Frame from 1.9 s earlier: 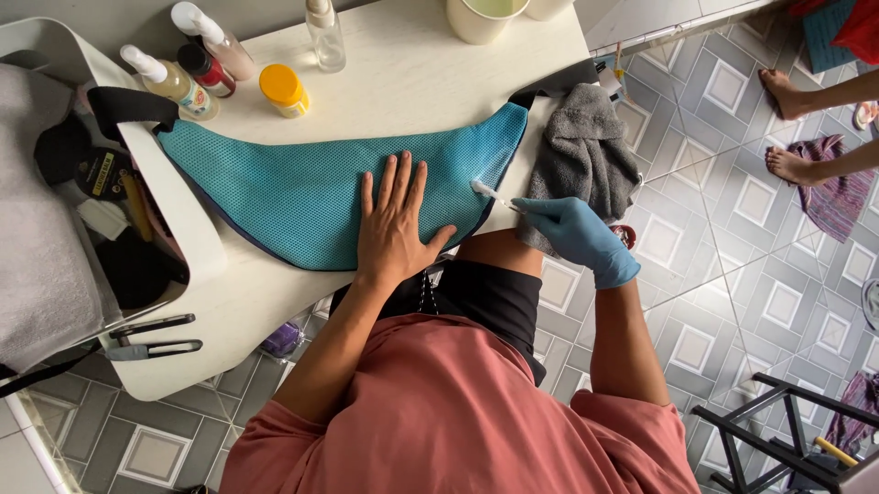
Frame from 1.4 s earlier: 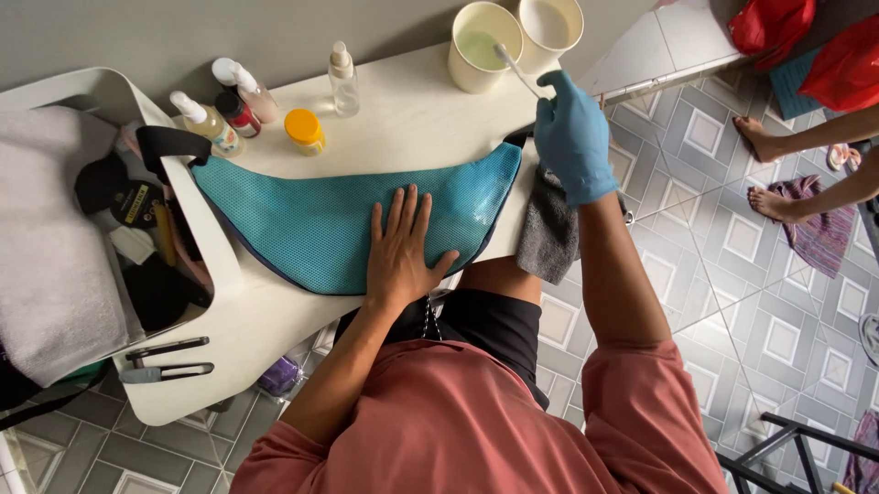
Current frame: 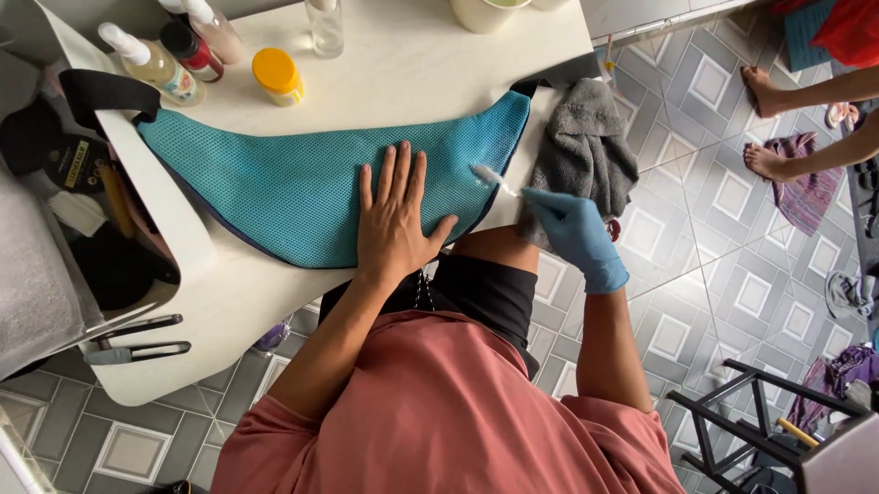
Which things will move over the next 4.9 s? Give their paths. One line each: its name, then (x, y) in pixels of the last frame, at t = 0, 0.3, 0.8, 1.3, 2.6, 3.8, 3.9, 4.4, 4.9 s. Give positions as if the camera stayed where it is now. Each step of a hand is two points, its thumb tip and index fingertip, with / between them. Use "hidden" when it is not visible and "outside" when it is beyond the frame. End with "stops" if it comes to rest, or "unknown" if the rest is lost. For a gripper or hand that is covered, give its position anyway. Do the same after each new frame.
white toothbrush: (510, 189) (521, 181) (511, 193) (510, 199) (517, 171) (480, 181) (491, 172) (472, 179) (484, 170)
right hand: (531, 207)/(521, 188) (539, 197)/(532, 177) (535, 209)/(521, 191) (530, 215)/(520, 196) (530, 193)/(526, 173) (492, 202)/(488, 181) (509, 191)/(502, 171) (490, 205)/(480, 182) (501, 195)/(490, 172)

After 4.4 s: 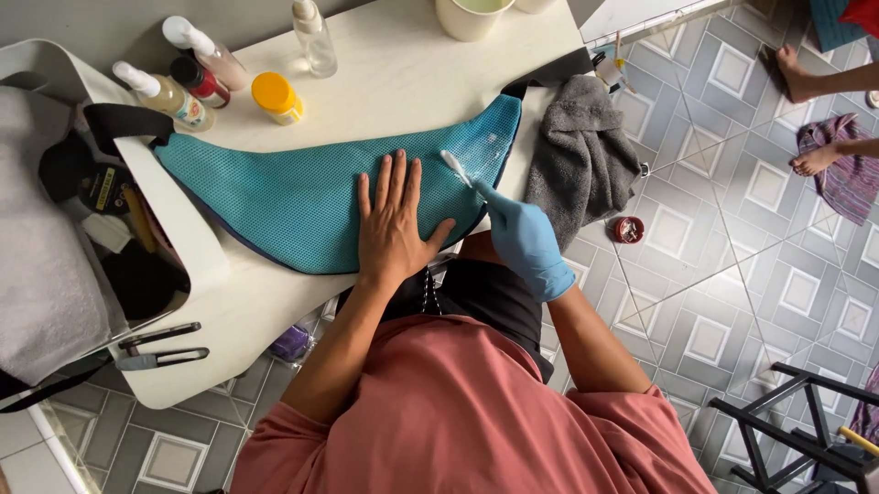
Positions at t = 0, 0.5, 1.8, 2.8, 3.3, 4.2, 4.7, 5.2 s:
white toothbrush: (470, 184) (480, 174) (497, 148) (477, 191) (503, 192) (503, 202) (507, 199) (526, 173)
right hand: (488, 209)/(478, 186) (498, 197)/(486, 175) (509, 166)/(498, 145) (501, 211)/(488, 187) (526, 213)/(511, 188) (533, 224)/(519, 204) (527, 215)/(515, 194) (543, 192)/(533, 172)

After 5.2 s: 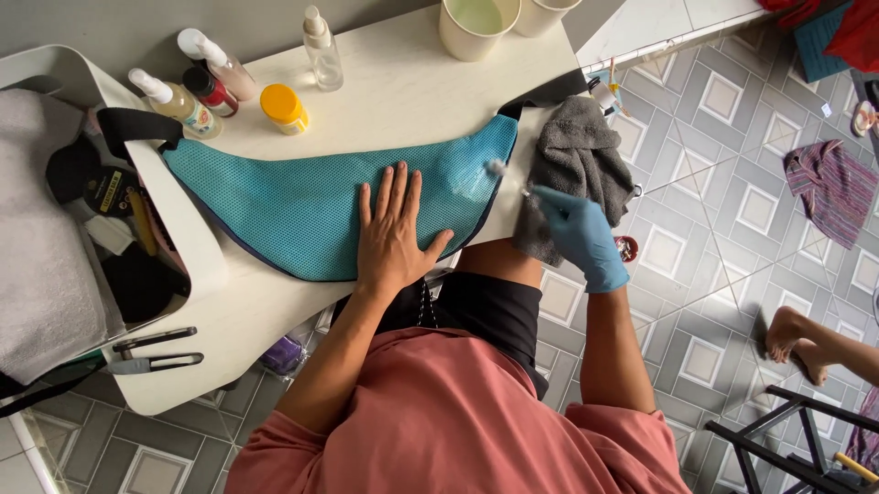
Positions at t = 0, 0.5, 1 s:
white toothbrush: (522, 188) (512, 211) (524, 199)
left hand: (453, 235)/(417, 173) (443, 229)/(415, 174) (473, 192)/(455, 176)
right hand: (538, 207)/(529, 187) (539, 222)/(524, 210) (535, 223)/(532, 196)

